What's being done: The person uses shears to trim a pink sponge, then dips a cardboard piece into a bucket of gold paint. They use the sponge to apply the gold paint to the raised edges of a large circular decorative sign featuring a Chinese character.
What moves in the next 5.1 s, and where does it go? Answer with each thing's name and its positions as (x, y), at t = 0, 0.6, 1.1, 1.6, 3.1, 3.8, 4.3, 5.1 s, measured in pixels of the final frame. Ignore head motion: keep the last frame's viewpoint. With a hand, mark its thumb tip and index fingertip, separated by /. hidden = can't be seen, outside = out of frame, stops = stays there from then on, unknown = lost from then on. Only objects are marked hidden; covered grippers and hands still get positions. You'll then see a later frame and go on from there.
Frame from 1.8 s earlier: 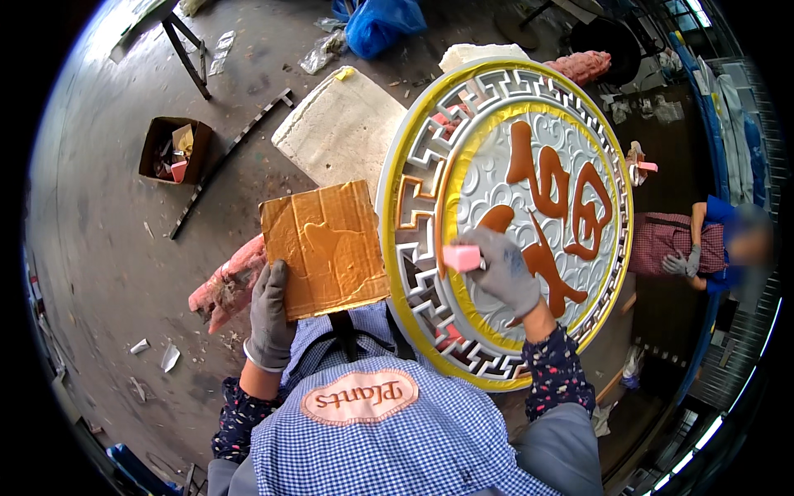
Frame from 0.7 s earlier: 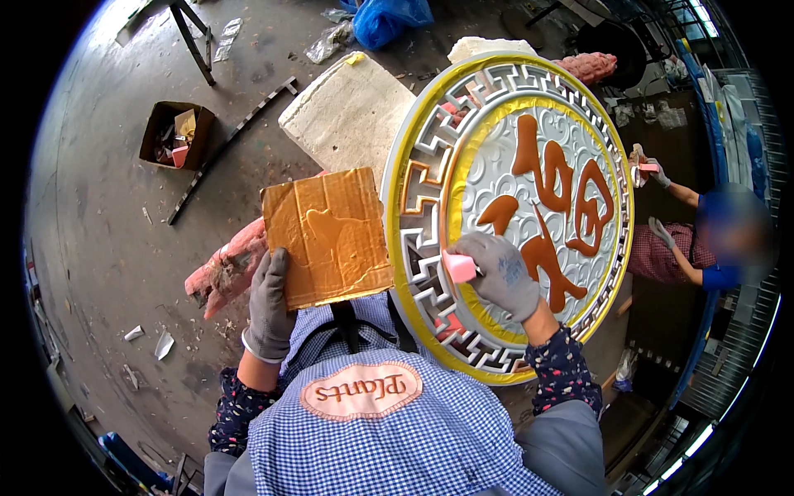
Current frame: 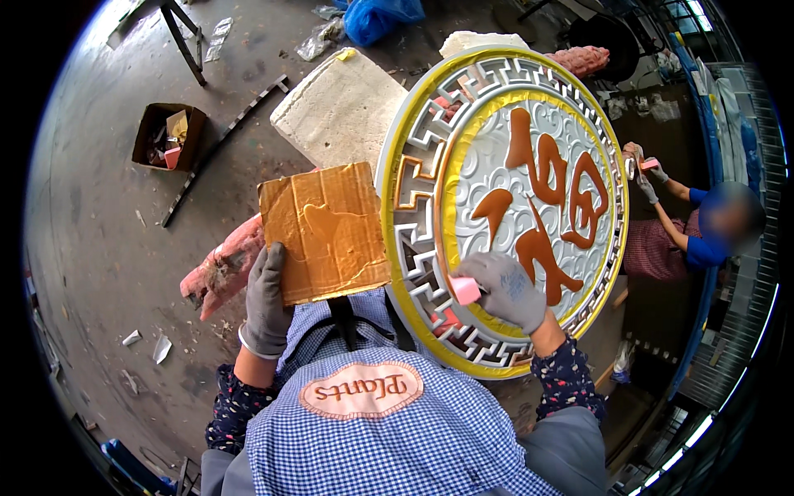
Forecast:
pink sponge: (465, 289) (480, 322) (476, 314) (374, 232) (481, 129) (455, 203) (469, 177) (452, 251)
right hand: (472, 288)/(461, 276) (482, 323)/(475, 310) (482, 313)/(472, 300) (364, 249)/(370, 217) (467, 139)/(479, 123) (450, 212)/(451, 189) (462, 191)/(467, 167) (456, 251)/(448, 238)

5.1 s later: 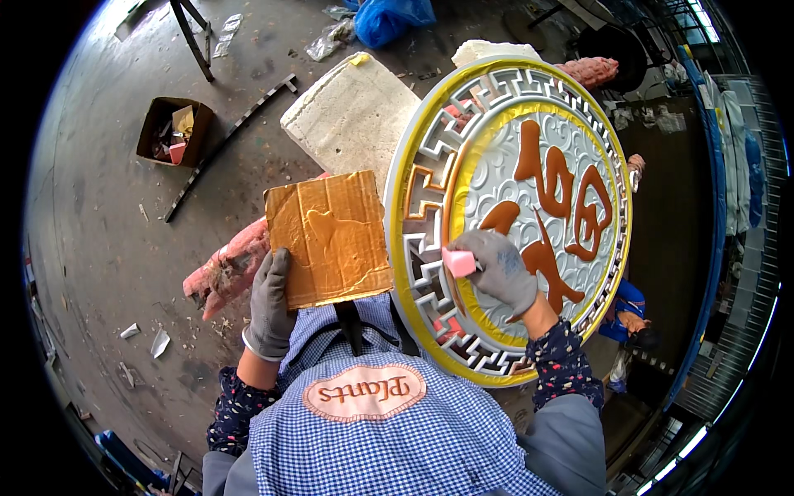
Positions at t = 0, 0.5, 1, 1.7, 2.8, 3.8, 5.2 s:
gold-painted cardboard square: (328, 239) (330, 244) (330, 247) (334, 248) (333, 251) (322, 246) (344, 237)
pink sponge: (459, 262) (468, 247) (460, 277) (464, 293) (480, 335) (467, 200) (423, 248)
left hand: (280, 255)/(298, 249) (280, 253)/(299, 245) (283, 258)/(302, 249) (285, 257)/(304, 247) (285, 263)/(301, 253) (275, 260)/(293, 249) (301, 245)/(318, 237)
right hand: (463, 262)/(455, 249) (468, 252)/(464, 234) (467, 276)/(457, 264) (472, 289)/(461, 277) (483, 331)/(474, 321) (462, 210)/(465, 188) (408, 266)/(417, 234)

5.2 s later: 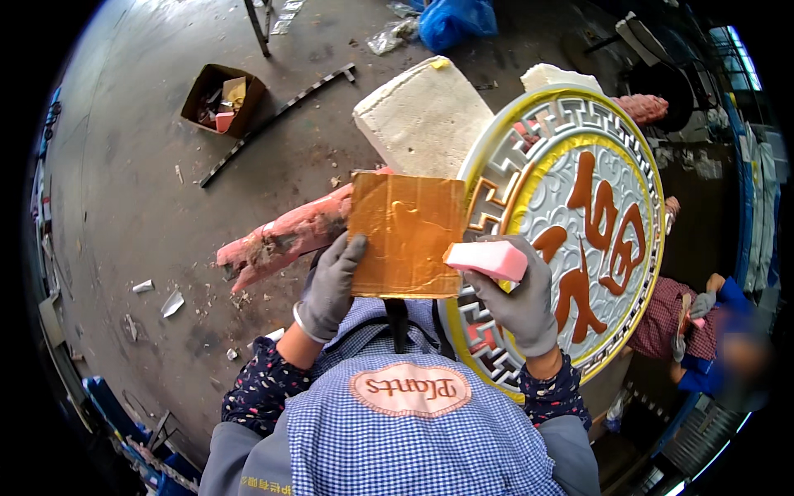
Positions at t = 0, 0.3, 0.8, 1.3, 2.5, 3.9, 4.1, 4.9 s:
gold-painted cardboard square: (404, 236) (413, 239) (417, 241) (388, 232) (380, 229) (389, 229) (387, 230) (396, 235)
pink sponge: (486, 259) (458, 245) (460, 260) (535, 231) (551, 174) (505, 331) (515, 315) (518, 350)
left hand: (361, 236)/(376, 231) (370, 240)/(386, 236) (375, 241)/(388, 239) (343, 234)/(357, 226) (333, 235)/(348, 231) (344, 231)/(357, 226) (344, 232)/(356, 225) (352, 233)/(365, 233)
right hand: (469, 274)/(483, 244) (448, 255)/(462, 225) (450, 273)/(459, 240) (525, 241)/(537, 220) (538, 183)/(552, 169) (510, 330)/(505, 316) (523, 314)/(514, 302) (520, 351)/(518, 340)

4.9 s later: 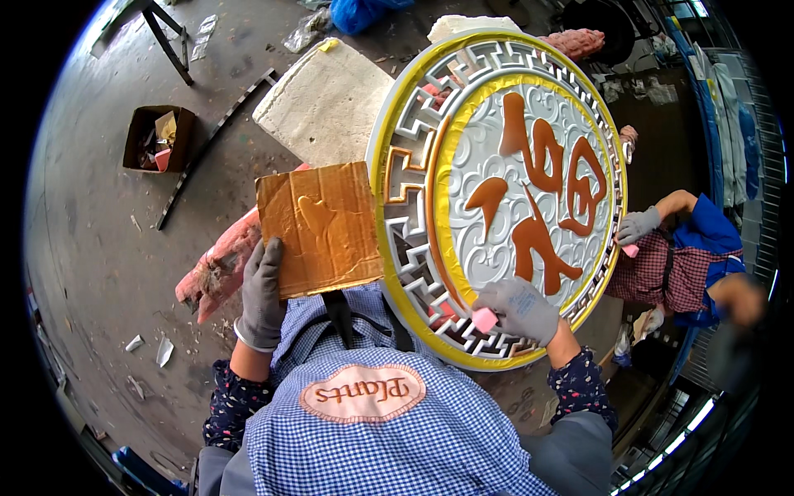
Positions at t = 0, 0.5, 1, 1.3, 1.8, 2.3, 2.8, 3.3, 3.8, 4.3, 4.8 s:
gold-painted cardboard square: (319, 229) (304, 234) (296, 235) (294, 233) (297, 231) (315, 223) (319, 225) (300, 229) (291, 226) (285, 223) (283, 223)
pink sponge: (484, 319) (447, 223) (436, 238) (435, 195) (434, 224) (345, 218) (337, 262) (441, 167) (414, 166) (424, 167) (438, 183)
left hand: (272, 239)/(290, 235) (259, 248)/(276, 236) (250, 253)/(271, 244) (249, 251)/(269, 240) (253, 246)/(272, 234) (272, 236)/(291, 225) (273, 240)/(291, 228) (256, 245)/(274, 234) (247, 244)/(266, 231) stops
right hand: (486, 319)/(481, 308) (446, 232)/(445, 204) (440, 244)/(431, 223) (435, 206)/(433, 182) (434, 232)/(431, 211) (341, 235)/(339, 199) (346, 270)/(334, 240) (434, 179)/(438, 155) (413, 175)/(413, 152) (423, 176)/(422, 156) (446, 178)/(427, 165)

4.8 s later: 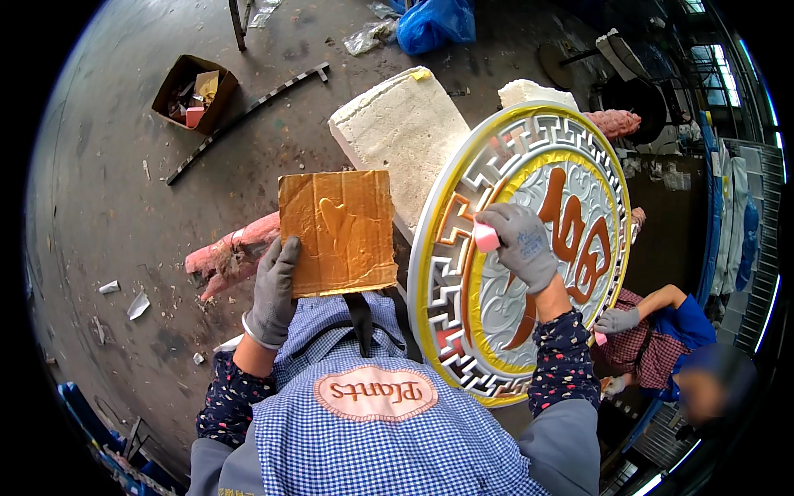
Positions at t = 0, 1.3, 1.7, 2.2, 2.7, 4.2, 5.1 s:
pink sponge: (485, 236) (501, 225) (506, 185) (502, 190) (501, 182) (491, 175) (482, 209)
left hand: (292, 240)/(309, 233) (291, 237)/(308, 234) (291, 238)/(306, 231) (290, 238)/(305, 233) (288, 234)/(304, 227) (286, 227)/(302, 221) (286, 228)/(299, 218)
right hand: (493, 233)/(481, 217) (505, 230)/(498, 209) (495, 196)/(507, 180) (492, 201)/(503, 187) (493, 192)/(503, 175) (485, 181)/(492, 164) (490, 206)/(477, 189)

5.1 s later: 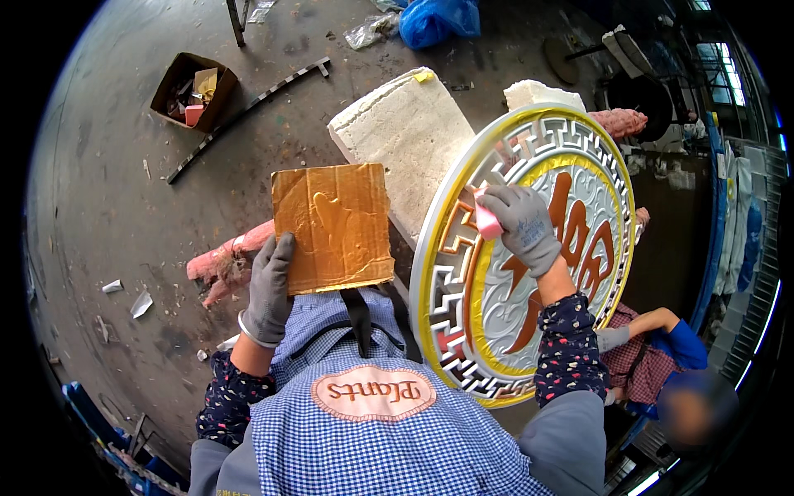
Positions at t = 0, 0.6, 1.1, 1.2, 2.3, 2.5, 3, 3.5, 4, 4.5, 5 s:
gold-painted cardboard square: (333, 228) (334, 229) (362, 231) (363, 231) (360, 234) (354, 234) (351, 233) (348, 230) stops
pink sponge: (486, 217) (480, 217) (420, 235) (414, 232) (506, 213) (486, 205) (483, 208) (488, 187) (508, 154) (488, 181) (512, 148)
left hand: (286, 239)/(300, 227) (288, 238)/(302, 228) (318, 237)/(333, 229) (319, 238)/(334, 229) (314, 237)/(329, 228) (308, 239)/(322, 230) (306, 238)/(321, 230) (303, 236)/(317, 225) (300, 234)/(314, 225) stops
right hand: (495, 214)/(482, 196) (490, 213)/(477, 197) (414, 249)/(419, 217) (408, 246)/(414, 214) (500, 224)/(501, 198) (489, 207)/(485, 185) (490, 209)/(481, 189) (483, 196)/(491, 175) (497, 165)/(510, 146) (476, 192)/(489, 170) (500, 160)/(514, 145)

